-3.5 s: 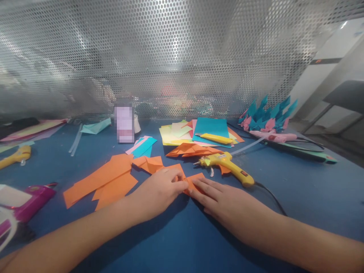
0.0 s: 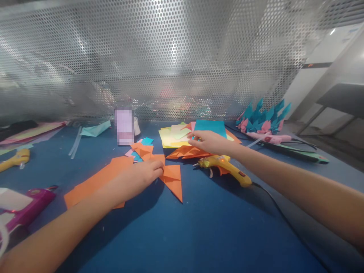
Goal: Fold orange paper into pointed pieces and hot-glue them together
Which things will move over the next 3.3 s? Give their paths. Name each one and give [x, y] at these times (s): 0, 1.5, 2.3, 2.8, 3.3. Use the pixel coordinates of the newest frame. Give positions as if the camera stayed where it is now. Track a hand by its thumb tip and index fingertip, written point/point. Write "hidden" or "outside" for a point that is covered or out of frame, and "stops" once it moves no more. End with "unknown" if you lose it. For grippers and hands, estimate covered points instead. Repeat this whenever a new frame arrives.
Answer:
folded pointed orange paper piece: [186, 152] [198, 189] [197, 192] [192, 195] [190, 196]
left hand: [154, 172]/[160, 178] [168, 179]/[170, 179] [177, 191]/[174, 182] stops
right hand: [189, 140]/[187, 139] [203, 186]/[191, 176] [200, 190]/[187, 183] [195, 193]/[182, 185] [193, 197]/[182, 189]

